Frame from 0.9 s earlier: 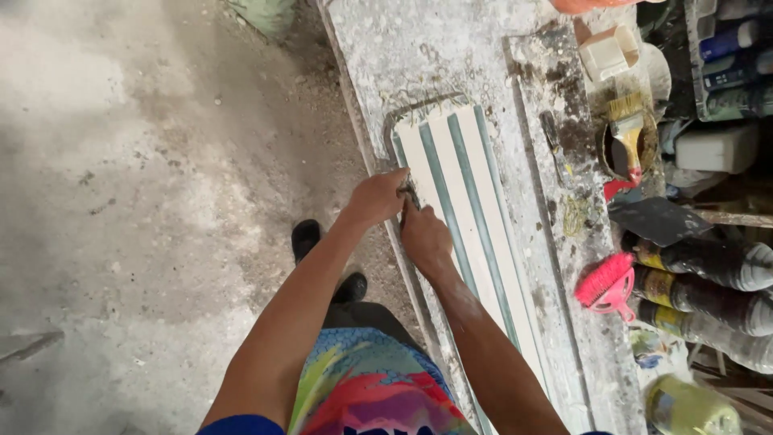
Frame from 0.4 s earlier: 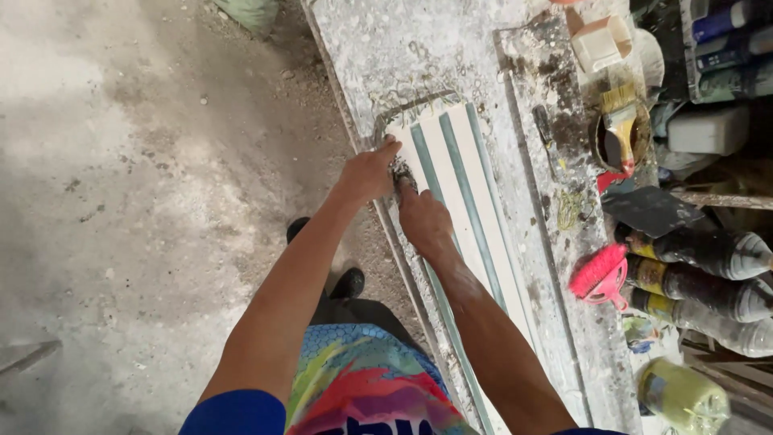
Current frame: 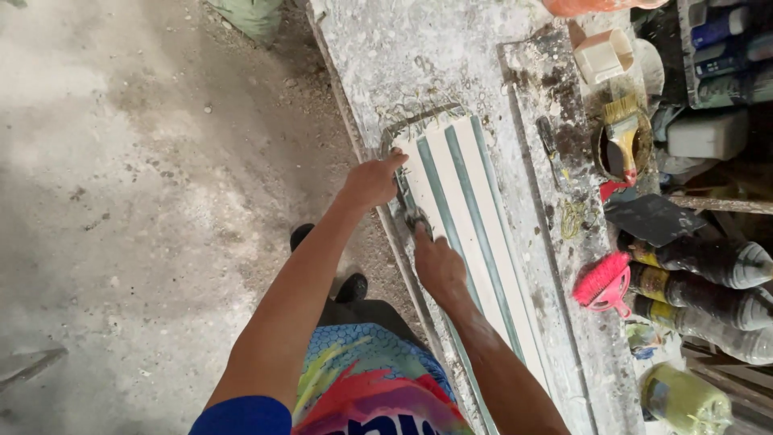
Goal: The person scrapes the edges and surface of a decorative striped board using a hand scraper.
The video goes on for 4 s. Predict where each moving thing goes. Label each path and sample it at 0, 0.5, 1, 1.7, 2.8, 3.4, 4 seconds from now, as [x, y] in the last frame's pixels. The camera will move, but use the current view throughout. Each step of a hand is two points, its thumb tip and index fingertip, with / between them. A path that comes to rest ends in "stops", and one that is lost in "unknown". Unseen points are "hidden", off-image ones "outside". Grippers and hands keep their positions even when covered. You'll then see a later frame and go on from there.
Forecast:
small metal hand scraper: [415, 220] [413, 209] [410, 199] [409, 189] [403, 166] [406, 159] [408, 171]
left hand: [388, 181]/[404, 154] [385, 177]/[403, 153] [382, 155]/[388, 128] [397, 131]/[398, 110] [429, 134]/[444, 114] [436, 136]/[446, 117] [429, 140]/[440, 127]
right hand: [424, 246]/[422, 220] [420, 235]/[420, 210] [415, 227]/[414, 199] [408, 216]/[410, 192] [403, 192]/[406, 169] [401, 180]/[407, 162] [402, 187]/[406, 172]

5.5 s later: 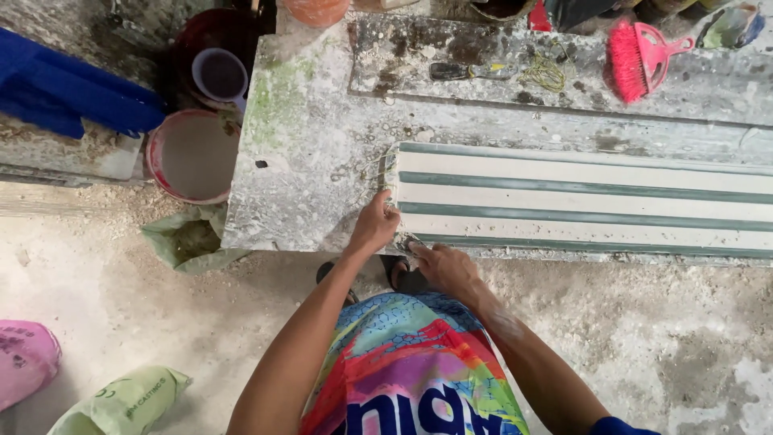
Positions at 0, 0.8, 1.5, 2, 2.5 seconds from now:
small metal hand scraper: [411, 245] [369, 252] [231, 223] [228, 217] [209, 246]
left hand: [394, 212]/[386, 190] [322, 247]/[318, 233] [230, 366]/[218, 363] [237, 306]/[223, 302] [237, 290]/[223, 285]
right hand: [418, 259]/[409, 245] [384, 274]/[383, 260] [258, 223]/[266, 224] [267, 228]/[249, 219] [252, 244]/[241, 243]

